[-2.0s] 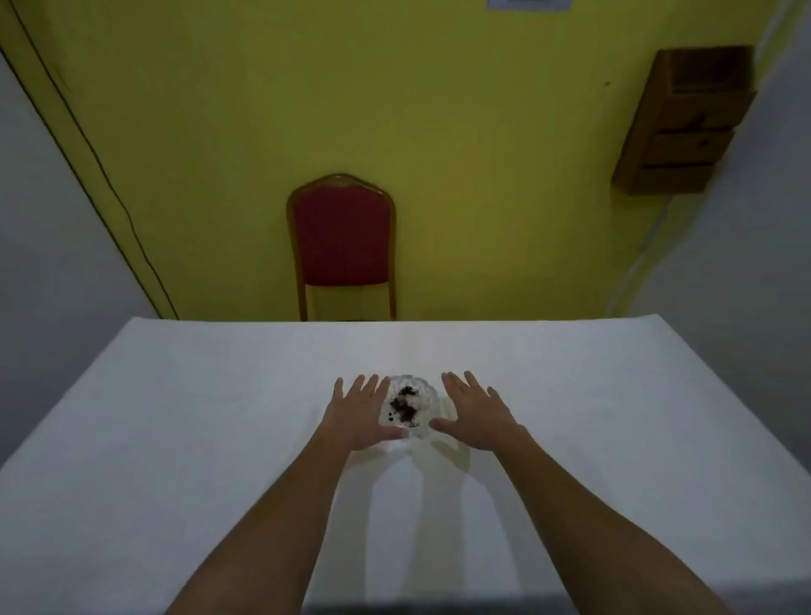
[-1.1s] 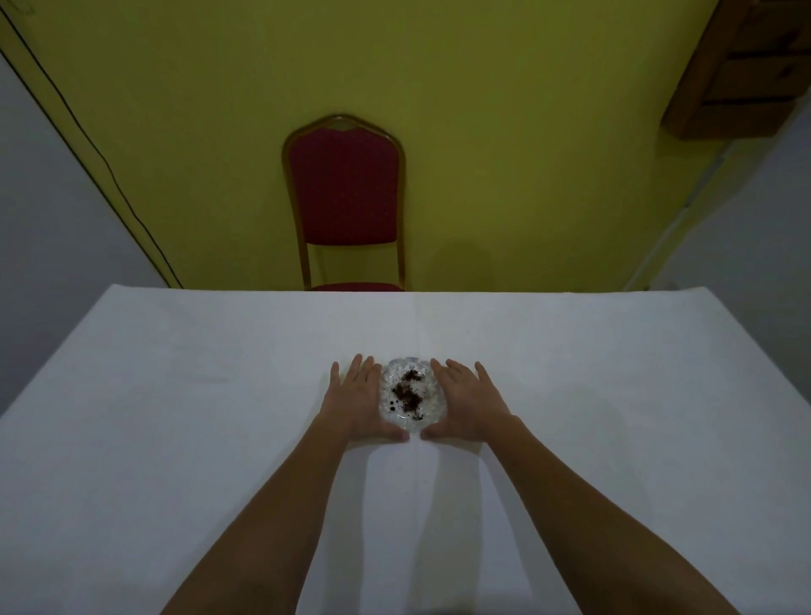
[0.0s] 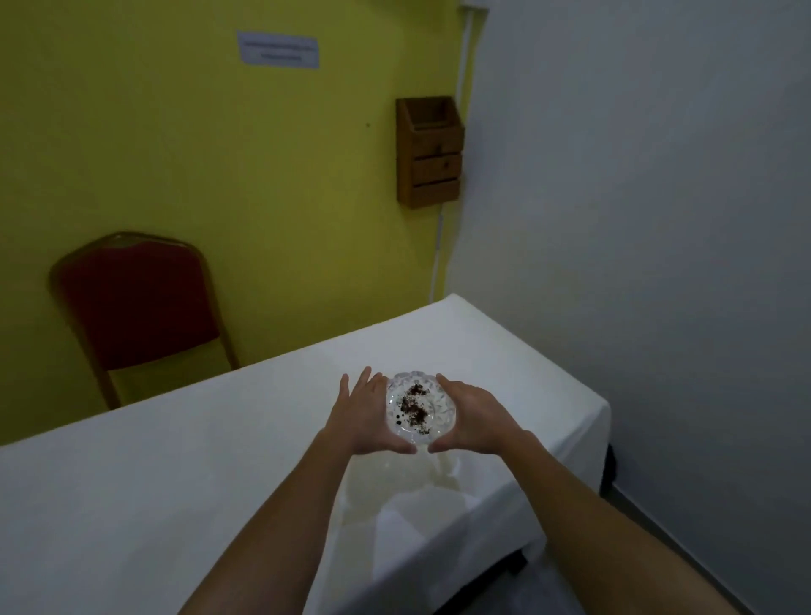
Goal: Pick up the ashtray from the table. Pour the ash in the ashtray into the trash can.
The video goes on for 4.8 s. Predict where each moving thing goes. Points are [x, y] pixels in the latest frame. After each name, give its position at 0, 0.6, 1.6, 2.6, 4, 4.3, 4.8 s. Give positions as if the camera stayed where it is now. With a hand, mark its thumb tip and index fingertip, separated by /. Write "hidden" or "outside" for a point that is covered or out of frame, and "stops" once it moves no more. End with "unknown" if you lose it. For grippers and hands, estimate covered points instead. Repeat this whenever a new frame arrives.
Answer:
clear glass ashtray: [419, 407] [617, 382] [711, 366] [628, 416] [595, 448] [602, 450] [605, 467]
left hand: [418, 449]/[386, 373] [610, 419]/[577, 351] [703, 393]/[671, 343] [637, 435]/[606, 404] [564, 459]/[541, 444] stops
right hand: [426, 450]/[439, 372] [620, 423]/[626, 358] [711, 394]/[724, 352] [634, 411]/[625, 414] [607, 451]/[596, 439] [609, 446]/[601, 442] [609, 461]/[600, 460]

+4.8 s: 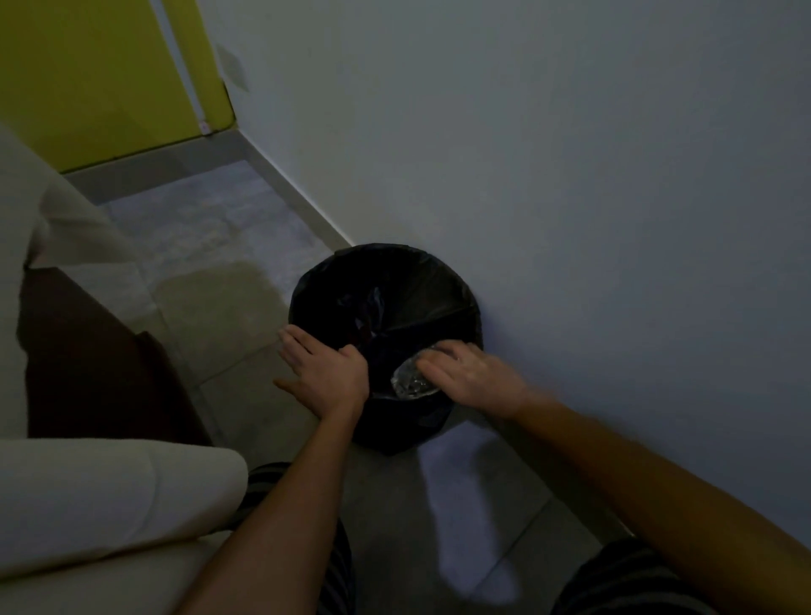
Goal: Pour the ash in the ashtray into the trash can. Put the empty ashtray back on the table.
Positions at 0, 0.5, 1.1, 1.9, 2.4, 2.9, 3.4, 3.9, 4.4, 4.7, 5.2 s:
clear glass ashtray: [419, 373] [424, 367] [412, 337] [416, 349] [497, 173] hidden hidden hidden hidden hidden hidden
left hand: [340, 348]/[286, 329] [338, 347]/[285, 329] [339, 345]/[285, 325] [338, 348]/[289, 325] [482, 289]/[397, 189] unknown
right hand: [435, 356]/[420, 353] [440, 351]/[427, 348] [439, 338]/[421, 316] [444, 349]/[426, 330] [533, 182]/[528, 157] unknown

